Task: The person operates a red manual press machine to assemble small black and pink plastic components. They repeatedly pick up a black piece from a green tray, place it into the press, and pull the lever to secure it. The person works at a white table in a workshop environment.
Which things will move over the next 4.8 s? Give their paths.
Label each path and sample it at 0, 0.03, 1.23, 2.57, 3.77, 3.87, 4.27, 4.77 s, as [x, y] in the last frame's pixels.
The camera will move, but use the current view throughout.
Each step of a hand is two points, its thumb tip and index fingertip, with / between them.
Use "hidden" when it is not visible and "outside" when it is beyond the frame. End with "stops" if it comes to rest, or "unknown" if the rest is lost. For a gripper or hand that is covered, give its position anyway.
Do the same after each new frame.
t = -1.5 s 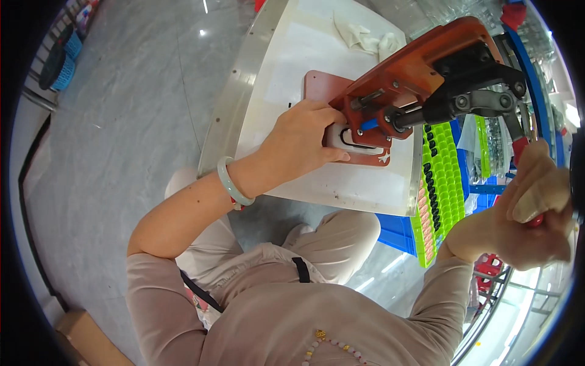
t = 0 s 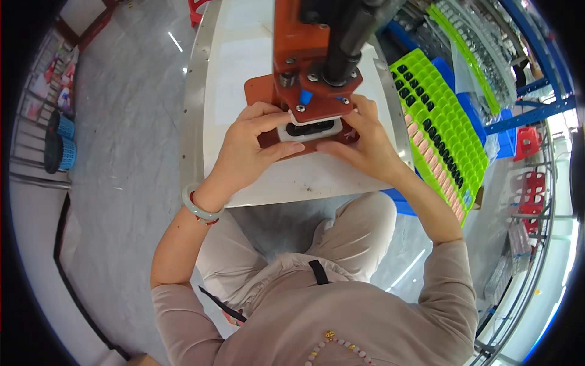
press lever with red grip: hidden hidden outside outside [136, 24] [116, 78] [320, 61] outside
black oval plastic piece: [410, 100] [410, 100] [406, 103] [318, 126] stops
left hand: [299, 150]/[292, 120] [299, 151]/[292, 119] [286, 154]/[277, 120] [310, 141]/[301, 118] [306, 148]/[281, 116] [308, 149]/[283, 116] [312, 147]/[293, 117] [315, 148]/[300, 114]
right hand: [325, 147]/[328, 118] [322, 145]/[325, 115] [406, 105]/[409, 110] [340, 116]/[334, 105] unknown

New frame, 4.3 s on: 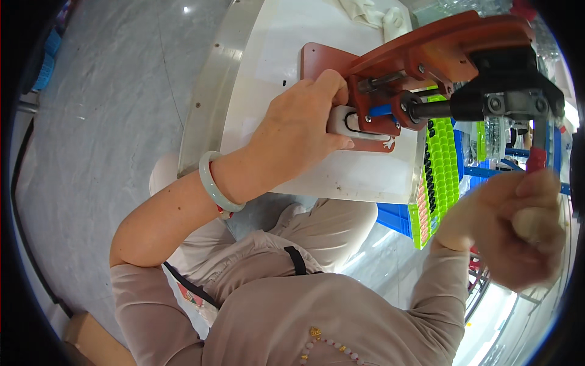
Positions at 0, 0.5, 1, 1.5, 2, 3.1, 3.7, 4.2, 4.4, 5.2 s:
press lever with red grip: [537, 157] hidden [560, 92] [556, 88] [556, 88] [556, 88] [556, 88] [556, 88] [556, 88] [537, 39]
black oval plastic piece: [360, 124] [360, 124] [360, 124] [394, 136] [424, 137] hidden hidden hidden hidden [420, 130]
black oval plastic piece: [420, 114] [420, 114] [420, 114] [420, 114] [420, 114] [415, 109] [401, 140] [358, 118] [361, 119] [361, 122]
left hand: [343, 139]/[337, 101] [346, 141]/[345, 100] [333, 143]/[339, 110] [321, 139]/[318, 105] [312, 134]/[319, 98] [330, 139]/[329, 103] [342, 145]/[348, 103] [350, 144]/[350, 99] [349, 145]/[350, 100] [341, 144]/[338, 100]

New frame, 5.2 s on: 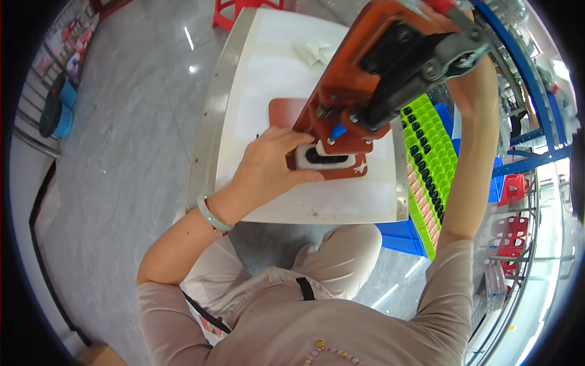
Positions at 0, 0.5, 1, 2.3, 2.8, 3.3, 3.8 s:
press lever with red grip: [448, 9] [477, 128] [455, 119] hidden outside stops
black oval plastic piece: [326, 156] [326, 156] [326, 156] [331, 154] [439, 146] hidden hidden
left hand: [318, 178]/[309, 142] [319, 175]/[311, 145] [322, 174]/[315, 144] [313, 172]/[308, 140] [303, 170]/[302, 146] [300, 172]/[302, 141] [307, 172]/[299, 151]

